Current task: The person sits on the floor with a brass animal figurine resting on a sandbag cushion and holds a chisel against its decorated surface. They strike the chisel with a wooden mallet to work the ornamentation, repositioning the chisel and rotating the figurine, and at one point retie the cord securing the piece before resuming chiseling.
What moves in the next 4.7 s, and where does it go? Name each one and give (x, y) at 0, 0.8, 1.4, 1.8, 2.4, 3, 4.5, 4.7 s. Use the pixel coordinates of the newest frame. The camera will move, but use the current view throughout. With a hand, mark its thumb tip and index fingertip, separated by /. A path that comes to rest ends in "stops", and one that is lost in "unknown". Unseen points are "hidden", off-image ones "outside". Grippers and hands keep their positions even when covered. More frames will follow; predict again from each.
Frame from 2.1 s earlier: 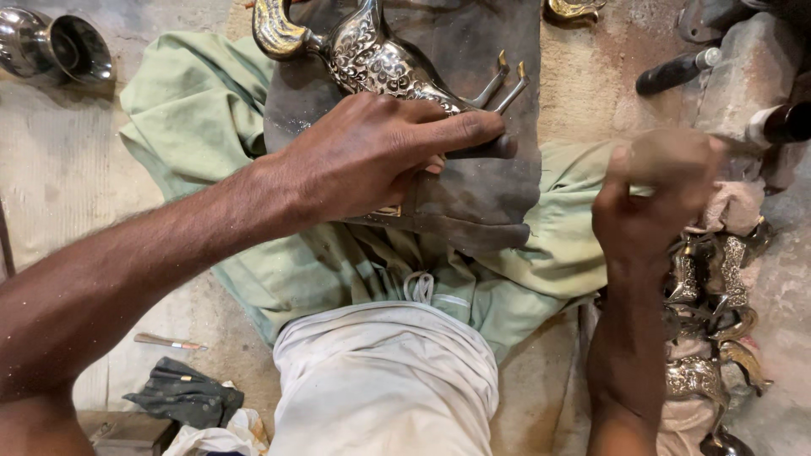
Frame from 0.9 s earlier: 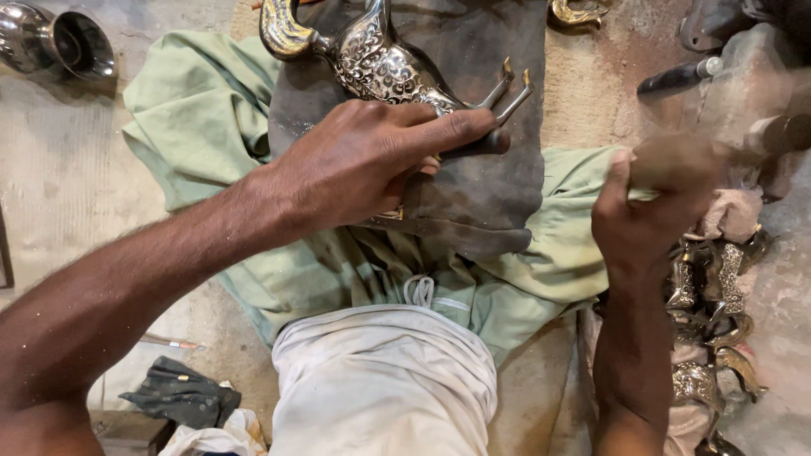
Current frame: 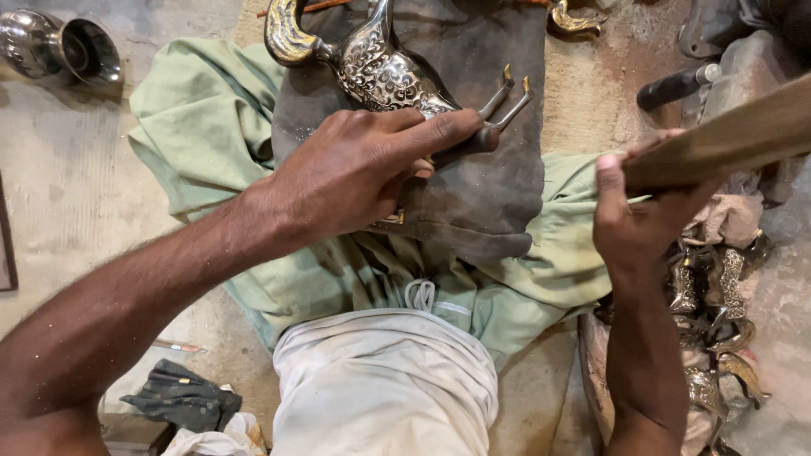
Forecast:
dark metal chisel: (464, 147) (450, 152) (452, 145) (448, 145) (434, 147) (437, 136) (522, 193) (520, 197)
wooden mallet stick: (722, 142) (679, 113) (590, 137) (664, 118) (566, 129) (714, 69) (637, 181) (581, 220)
left hand: (416, 171)/(477, 111) (384, 176)/(460, 116) (384, 172)/(458, 106) (377, 176)/(454, 109) (374, 171)/(445, 102) (372, 173)/(435, 96) (449, 165)/(537, 167) (440, 171)/(530, 173)
right hand: (625, 165)/(687, 132) (618, 138)/(654, 121) (631, 137)/(636, 119) (619, 136)/(636, 121) (639, 118)/(632, 105) (611, 124)/(645, 82) (546, 257)/(586, 234) (540, 257)/(580, 232)

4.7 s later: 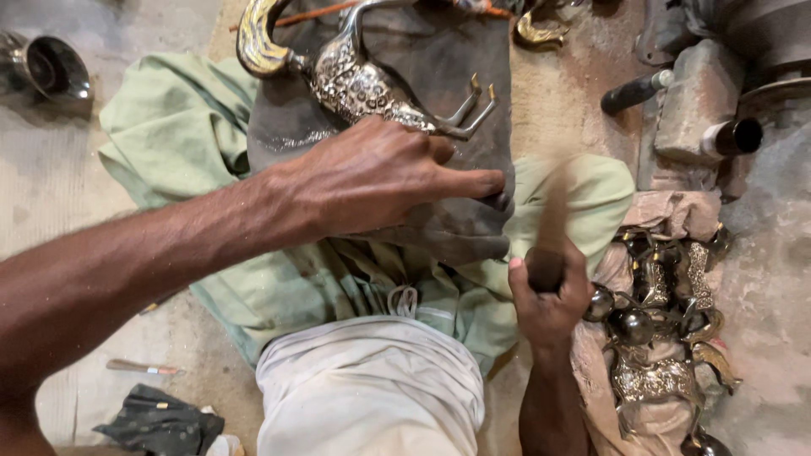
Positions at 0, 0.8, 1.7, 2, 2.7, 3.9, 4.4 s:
dark metal chisel: (492, 200) (488, 186) (451, 163) (441, 163) (438, 152) (414, 161) (407, 160)
wooden mallet stick: (553, 222) (540, 205) (630, 140) (569, 151) (717, 49) (535, 114) (526, 128)
left hand: (415, 179)/(499, 177) (413, 193)/(496, 165) (402, 186)/(468, 144) (396, 189)/(458, 136) (371, 180)/(446, 124) (361, 174)/(428, 122) (378, 171)/(426, 116)
right hand: (516, 259)/(552, 233) (526, 253)/(564, 236) (570, 193)/(597, 174) (605, 159)/(622, 144) (626, 138)/(647, 105) (614, 131)/(625, 104) (605, 145)/(617, 116)

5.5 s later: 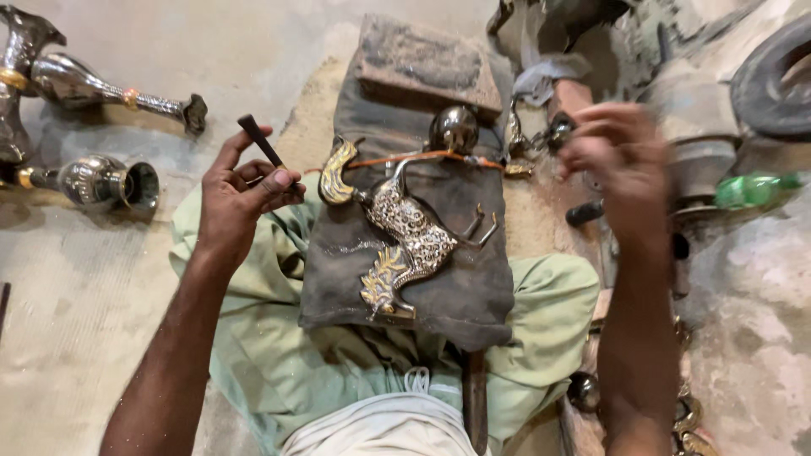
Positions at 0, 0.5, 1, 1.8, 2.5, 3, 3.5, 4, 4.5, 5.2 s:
engraved brass horse figurine: (416, 233) (416, 233) (410, 222) (421, 228) (510, 220) (446, 275) (438, 260) (438, 243) (423, 282) (405, 290)
dark metal chisel: (270, 155) (323, 129) (312, 152) (377, 216) (516, 117) (284, 216) (318, 238) (332, 211) (352, 286) (309, 308)
orange cord: (412, 157) (423, 157) (488, 71) (428, 27) (464, 35) (463, 47) (467, 45) (538, 91) (429, 246) (448, 265)
left hand: (287, 170)/(268, 126) (339, 122)/(344, 140) (342, 185)/(320, 177) (338, 216)/(364, 199) (484, 197)/(473, 167) (360, 287)/(303, 258) (385, 288)/(335, 266) (395, 264)/(360, 232) (403, 328)/(373, 310) (369, 351)/(334, 334)
right hand: (576, 137)/(578, 118) (494, 146)/(489, 149) (557, 4)/(545, 36) (458, 86)/(452, 64) (563, 164)/(548, 164) (488, 111)/(511, 68) (494, 129)/(503, 111) (529, 112)/(499, 113) (488, 229)/(493, 216) (468, 178)/(469, 149)

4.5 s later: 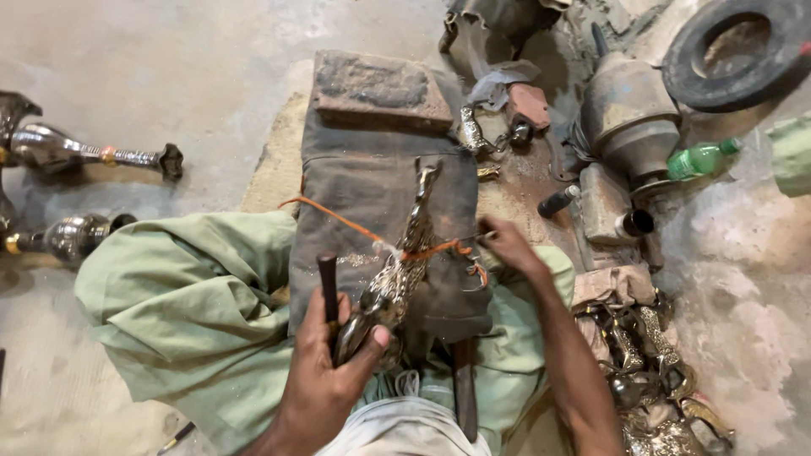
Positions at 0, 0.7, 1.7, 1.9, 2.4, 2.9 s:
engraved brass horse figurine: (393, 285) (379, 298) (377, 196) (392, 135) (408, 156) (396, 169)
dark metal chisel: (331, 299) (293, 327) (300, 166) (342, 101) (368, 135) (381, 77)
orange cord: (395, 252) (410, 265) (426, 121) stops
left hand: (383, 332)/(354, 319) (355, 359)/(321, 348) (364, 224)/(325, 188) (399, 151)/(355, 86) (423, 178)/(383, 165) (377, 114)/(379, 110)
right hand: (461, 231)/(464, 219) (434, 187)/(432, 160) (486, 239)/(484, 234) (483, 235)/(480, 229) (474, 255)/(473, 249) (461, 339)/(473, 311)

